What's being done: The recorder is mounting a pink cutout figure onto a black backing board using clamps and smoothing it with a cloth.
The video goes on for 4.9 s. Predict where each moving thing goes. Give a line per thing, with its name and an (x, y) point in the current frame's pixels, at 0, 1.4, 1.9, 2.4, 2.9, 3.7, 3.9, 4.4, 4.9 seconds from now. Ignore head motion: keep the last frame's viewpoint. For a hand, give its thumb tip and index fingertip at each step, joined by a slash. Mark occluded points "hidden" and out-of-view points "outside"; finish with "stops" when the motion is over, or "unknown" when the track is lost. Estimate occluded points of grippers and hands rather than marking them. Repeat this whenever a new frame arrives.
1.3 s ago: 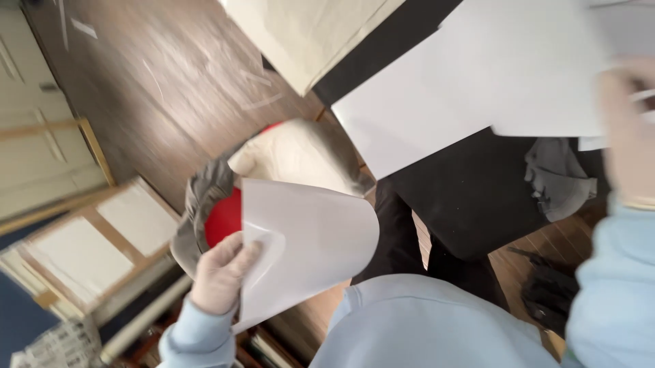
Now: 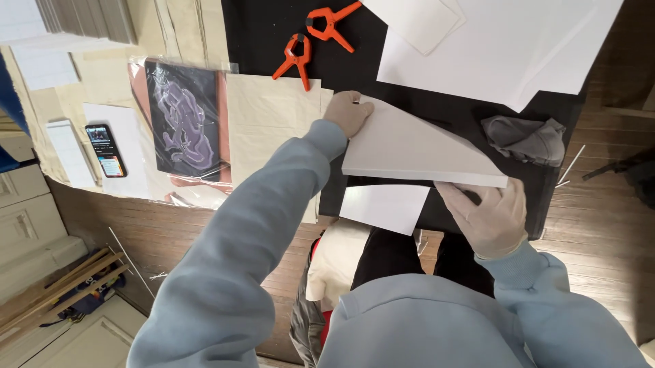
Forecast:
glossy white sheet: (414, 148) (423, 135) (408, 151) (416, 158) (423, 169) (409, 166) stops
dark gray cloth: (524, 139) (524, 139) (524, 139) (524, 139) (523, 139) (440, 127) (436, 127) (428, 125) (411, 97)
left hand: (373, 105)/(360, 96) (376, 170)/(396, 156) (411, 249)/(401, 251) (398, 211)/(404, 224) (401, 215)/(407, 214) (402, 210)/(413, 222) (402, 209)/(415, 223) (405, 212)/(419, 229) (405, 213)/(419, 233)
right hand: (447, 185)/(441, 175) (452, 187)/(454, 181) (444, 215)/(430, 200) (435, 231)/(436, 212) (554, 153)/(543, 125) (457, 127)/(434, 114) (452, 128)/(429, 114) (443, 121)/(419, 111) (428, 98)/(408, 80)

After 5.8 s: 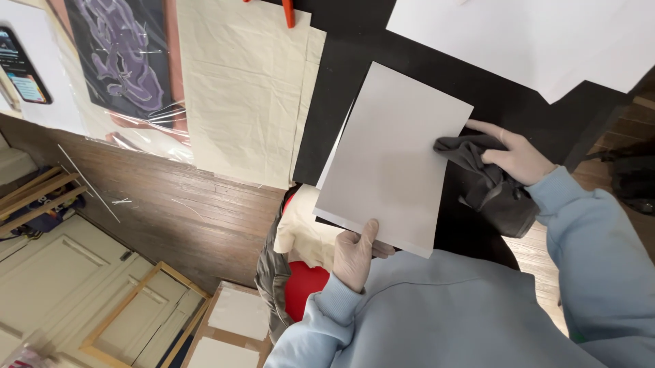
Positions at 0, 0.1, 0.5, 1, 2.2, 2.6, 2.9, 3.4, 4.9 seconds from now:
glossy white sheet: (392, 158) (391, 159) (394, 160) (392, 160) (397, 151) (397, 151) (400, 146) (397, 150) (403, 152)
dark gray cloth: (486, 179) (492, 181) (435, 102) (412, 106) (380, 107) (373, 125) (371, 145) (395, 74) (419, 104)
right hand: (487, 158)/(467, 126) (495, 159)/(473, 134) (455, 121)/(441, 92) (434, 126)/(412, 101) (405, 122)/(379, 101) (398, 138)/(371, 119) (396, 155)/(371, 139) (418, 96)/(394, 74) (446, 113)/(418, 101)

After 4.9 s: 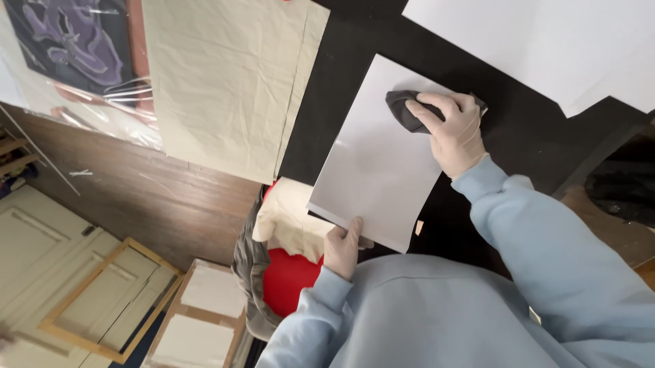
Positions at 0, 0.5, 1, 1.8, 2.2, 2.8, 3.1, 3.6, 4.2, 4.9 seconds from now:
glossy white sheet: (389, 153) (391, 148) (385, 154) (385, 146) (381, 146) (385, 137) (384, 136) (383, 134) (351, 137) (348, 138)
dark gray cloth: (411, 110) (389, 165) (420, 110) (385, 189) (380, 85) (338, 155) (340, 168) (351, 143) (335, 99) (320, 139)
left hand: (359, 217)/(365, 231) (362, 216)/(368, 233) (359, 216)/(364, 231) (356, 214)/(362, 233) (358, 216)/(364, 233) (356, 213)/(358, 226) (356, 213)/(358, 227) (353, 209)/(357, 216) (340, 199)/(343, 213) (339, 195)/(341, 209)
right hand: (436, 119)/(409, 105) (409, 171)/(386, 162) (449, 125)/(424, 101) (415, 190)/(383, 181) (400, 103)/(377, 87) (363, 164)/(337, 153) (364, 169)/(336, 166) (377, 156)/(346, 143) (365, 115)/(331, 105) (345, 145)/(317, 142)

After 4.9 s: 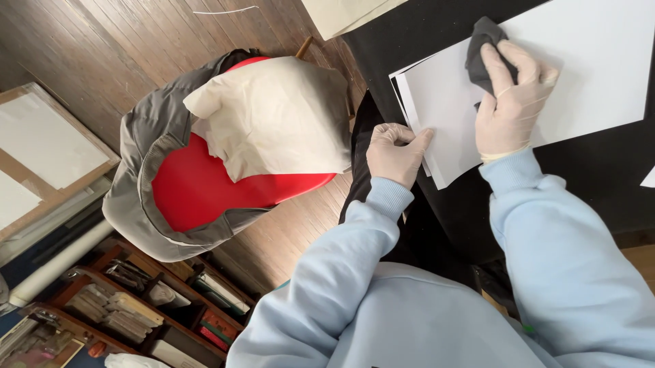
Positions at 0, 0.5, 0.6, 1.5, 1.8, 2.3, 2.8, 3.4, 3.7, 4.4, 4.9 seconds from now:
dark gray cloth: (485, 56) (437, 77) (427, 81) (497, 93) (446, 141) (618, 64) (486, 127) (441, 164) (486, 163) (412, 89) (403, 153)
left hand: (433, 133)/(415, 148) (429, 133)/(413, 147) (430, 132)/(413, 147) (428, 131)/(414, 146) (427, 132)/(416, 145) (430, 133)/(418, 146) (432, 130)/(415, 143) (427, 130)/(414, 142) (423, 135)/(407, 146) (414, 135)/(398, 139) (410, 145)/(394, 139)
right hand: (497, 88)/(484, 57) (455, 103)/(437, 76) (449, 108)/(429, 79) (511, 125)/(501, 90) (472, 163)/(452, 139) (611, 106)/(625, 66) (503, 148)/(486, 126) (457, 177)/(439, 163) (509, 173)/(497, 153) (426, 110)/(411, 85) (428, 165)/(402, 148)

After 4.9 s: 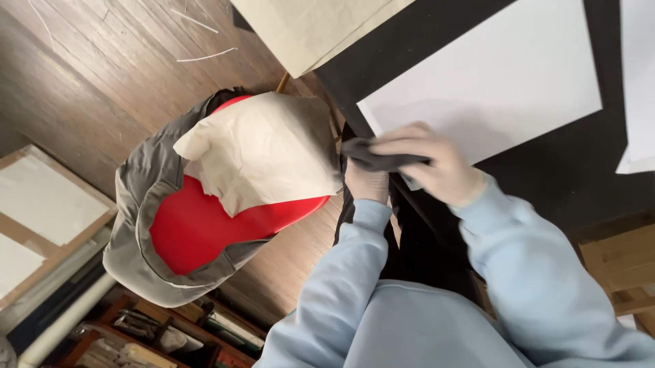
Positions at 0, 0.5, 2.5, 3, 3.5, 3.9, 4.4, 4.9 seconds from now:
glossy white sheet: (483, 90) (485, 86) outside outside (645, 141) stops
dark gray cloth: (381, 156) (493, 171) hidden hidden (617, 222) (643, 209) (519, 183) (516, 218)
folded beige fabric: (312, 28) (312, 28) (312, 28) (312, 28) (312, 28) outside outside (452, 80)
left hand: (390, 152)/(375, 148) (401, 143)/(377, 134) (640, 257)/(651, 258) outside (382, 25)/(328, 15) outside (220, 47)/(189, 19) (327, 159)/(318, 136)
right hand: (406, 165)/(379, 151) (513, 154)/(534, 117) unknown

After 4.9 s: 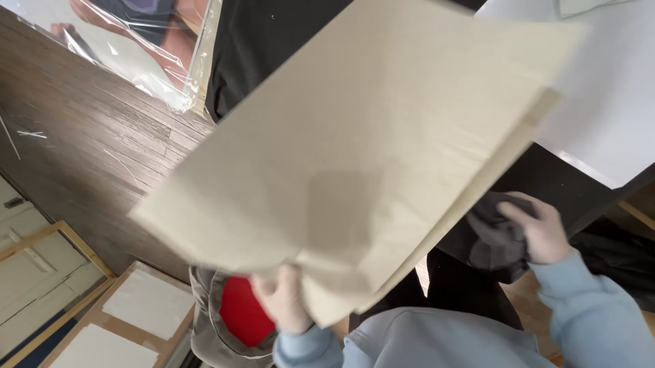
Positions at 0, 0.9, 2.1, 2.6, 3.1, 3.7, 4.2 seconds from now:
dark gray cloth: (493, 235) (406, 166) (376, 141) (402, 82) (381, 100) (362, 142) (415, 211)
folded beige fabric: (368, 153) (406, 113) (394, 105) (420, 104) stops
left hand: (284, 264)/(274, 247) (398, 195)/(381, 162) (382, 195)/(371, 173) (383, 157)/(375, 124) (461, 89)/(452, 45) (439, 80)/(469, 41) (449, 122)/(470, 62)
right hand: (506, 205)/(498, 198) (406, 188)/(385, 167) (369, 160)/(348, 149) (403, 110)/(393, 82) (362, 119)/(371, 115) (364, 172)/(363, 164) (405, 252)/(381, 238)

